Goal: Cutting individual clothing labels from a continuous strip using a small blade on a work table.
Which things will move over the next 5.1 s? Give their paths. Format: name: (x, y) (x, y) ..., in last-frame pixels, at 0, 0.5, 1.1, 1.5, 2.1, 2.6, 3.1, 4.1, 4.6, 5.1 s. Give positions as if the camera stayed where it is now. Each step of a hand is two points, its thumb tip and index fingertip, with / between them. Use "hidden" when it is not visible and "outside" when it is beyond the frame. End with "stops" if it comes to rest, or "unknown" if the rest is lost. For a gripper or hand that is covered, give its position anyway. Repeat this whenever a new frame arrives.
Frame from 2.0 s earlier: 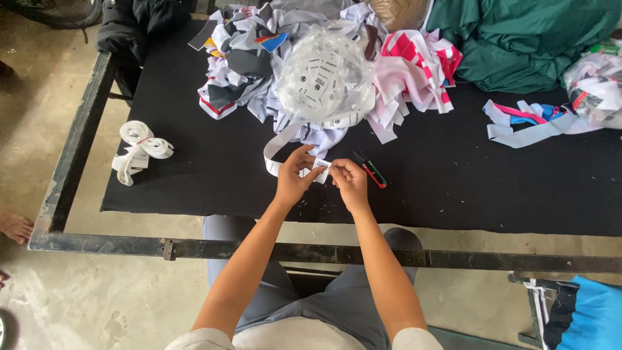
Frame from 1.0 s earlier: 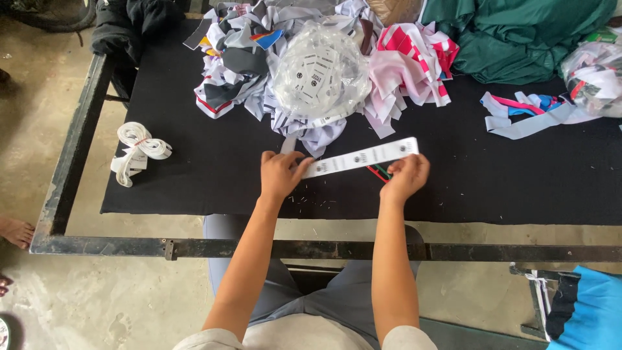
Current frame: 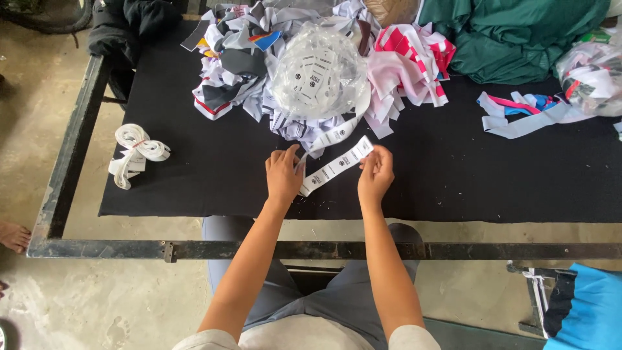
long white printed label strip: (321, 175) (343, 155) (326, 163) (327, 161) (324, 161) (321, 147) (316, 143) (318, 152) (303, 148) (306, 145)
left hand: (301, 165)/(297, 147) (332, 176)/(332, 171) (307, 159)/(308, 156) (312, 165)/(309, 157) (308, 162)/(301, 139) (306, 156)/(299, 138) (296, 151)/(280, 131) (296, 148)/(291, 150) (322, 174)/(334, 157) (313, 173)/(320, 157)
right hand: (374, 154)/(374, 149) (348, 156)/(353, 137) (331, 167)/(338, 169) (335, 164)/(339, 165) (341, 164)/(341, 158) (344, 159)/(342, 158) (328, 171)/(329, 173) (330, 166)/(337, 167) (323, 170)/(327, 171) (332, 168)/(332, 167)

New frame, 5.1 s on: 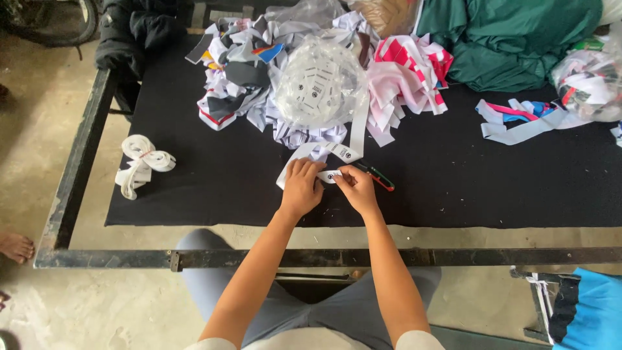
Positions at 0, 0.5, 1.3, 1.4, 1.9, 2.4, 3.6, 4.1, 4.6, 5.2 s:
long white printed label strip: (309, 154) (309, 156) (324, 170) (321, 171) (285, 156) (294, 158) stops
red and green thread snips: (377, 176) (377, 176) (377, 176) (377, 176) (377, 176) (377, 176) (345, 171) (354, 168) (347, 170) (348, 167)
left hand: (316, 181)/(323, 166) (331, 184)/(331, 170) (314, 169)/(309, 164) (290, 161)/(289, 158) (338, 185)/(334, 159) (332, 184)/(332, 166) (316, 170)/(313, 152) stops
right hand: (335, 177)/(335, 175) (335, 176)/(335, 174) (369, 166)/(368, 166) (385, 165)/(386, 166) (337, 180)/(336, 182) (343, 171)/(345, 173) (348, 176)/(347, 168) (356, 172)/(355, 165) (350, 176)/(347, 170) (349, 180)/(349, 166)

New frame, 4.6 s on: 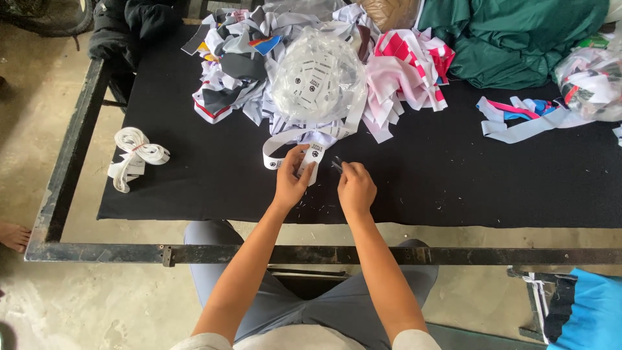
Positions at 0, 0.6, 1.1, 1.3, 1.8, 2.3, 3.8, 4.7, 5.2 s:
long white printed label strip: (290, 151) (288, 150) (288, 149) (288, 148) (288, 149) (287, 149) (288, 150) (318, 169) (317, 164)
red and green thread snips: (340, 165) (341, 162) (334, 166) (327, 174) (335, 168) (371, 141) (346, 160) (393, 168) (410, 173)
left hand: (313, 164)/(308, 147) (312, 164)/(307, 147) (311, 164)/(307, 148) (310, 163)/(307, 148) (310, 162)/(306, 146) (311, 164)/(308, 149) (312, 164)/(308, 148) (322, 171)/(316, 153) (277, 147)/(274, 144)
right hand: (346, 172)/(343, 165) (345, 176)/(345, 162) (338, 177)/(336, 169) (330, 184)/(328, 178) (337, 171)/(333, 166) (371, 155)/(369, 146) (359, 162)/(349, 156) (367, 157)/(375, 155) (386, 158)/(400, 154)

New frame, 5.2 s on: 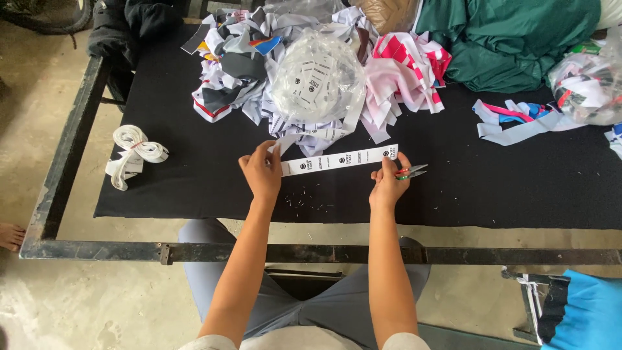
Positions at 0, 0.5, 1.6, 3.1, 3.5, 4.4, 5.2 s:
long white printed label strip: (316, 163) (314, 163) (310, 167) (300, 154) stops
red and green thread snips: (408, 172) (392, 169) (377, 168) (343, 156) (332, 166) stops
left hand: (277, 147)/(274, 144) (308, 162)/(304, 149) (326, 186)/(339, 170) (310, 164)/(308, 149) (314, 170)/(312, 150) (323, 176)/(325, 157) (323, 176)/(324, 156)
right hand: (384, 159)/(398, 154) (370, 157)/(378, 149) (354, 161)/(363, 151) (352, 162)/(348, 156) (340, 163)/(341, 170) (331, 165)/(334, 173) (330, 165)/(334, 173)

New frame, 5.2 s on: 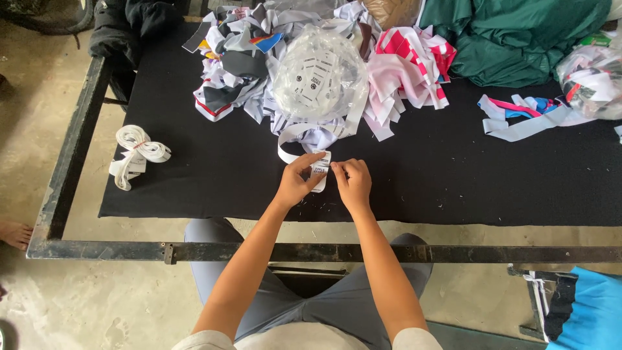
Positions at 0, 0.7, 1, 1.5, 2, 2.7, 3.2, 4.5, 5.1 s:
long white printed label strip: (303, 153) (301, 152) (301, 152) (300, 153) (288, 153) (288, 155) (288, 156) (290, 147) (287, 154)
red and green thread snips: (329, 166) (328, 166) (329, 166) (328, 165) (329, 164) (349, 171) (357, 169) (366, 159) (362, 82)
single white clothing label: hidden hidden hidden hidden (322, 157) (326, 156) (328, 162) (329, 152) (325, 74)
left hand: (325, 174)/(325, 154) (326, 175)/(326, 154) (325, 175)/(325, 154) (327, 178)/(327, 155) (324, 176)/(324, 152) (329, 180)/(328, 153) (330, 184)/(331, 157) (317, 166)/(311, 140) (323, 175)/(324, 154)
right hand: (332, 163)/(336, 172) (333, 162)/(338, 173) (332, 162)/(339, 174) (329, 163)/(334, 172) (335, 160)/(336, 170) (333, 165)/(335, 161) (334, 171)/(336, 166) (345, 158)/(346, 153) (339, 90)/(338, 90)

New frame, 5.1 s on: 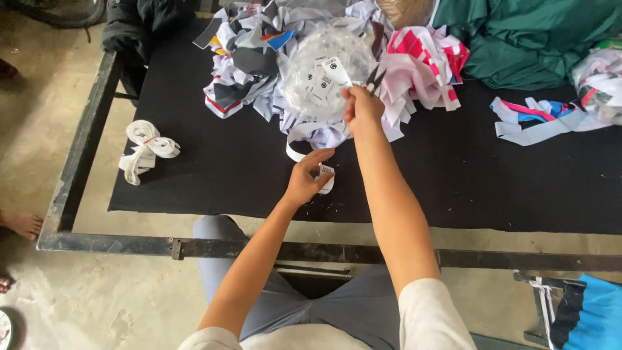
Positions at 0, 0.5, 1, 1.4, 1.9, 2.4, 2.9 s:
long white printed label strip: (295, 153) (296, 149) (298, 151) (299, 154) (322, 155) (317, 148) (308, 149)
red and green thread snips: (373, 82) (353, 64) (368, 157) (362, 175) (374, 173) (399, 170) (370, 178)
single white clothing label: (336, 72) (321, 80) hidden hidden hidden hidden hidden
left hand: (331, 175)/(333, 153) (332, 171)/(333, 148) (332, 169)/(315, 134) (338, 179)/(328, 144) (333, 170)/(332, 159) (314, 156)/(312, 153) (343, 184)/(342, 160)
right hand: (350, 89)/(348, 89) (332, 67)/(337, 77) (345, 156)/(343, 154) (341, 168)/(343, 166) (358, 161)/(359, 159) (377, 157)/(378, 156) (350, 169)/(351, 166)

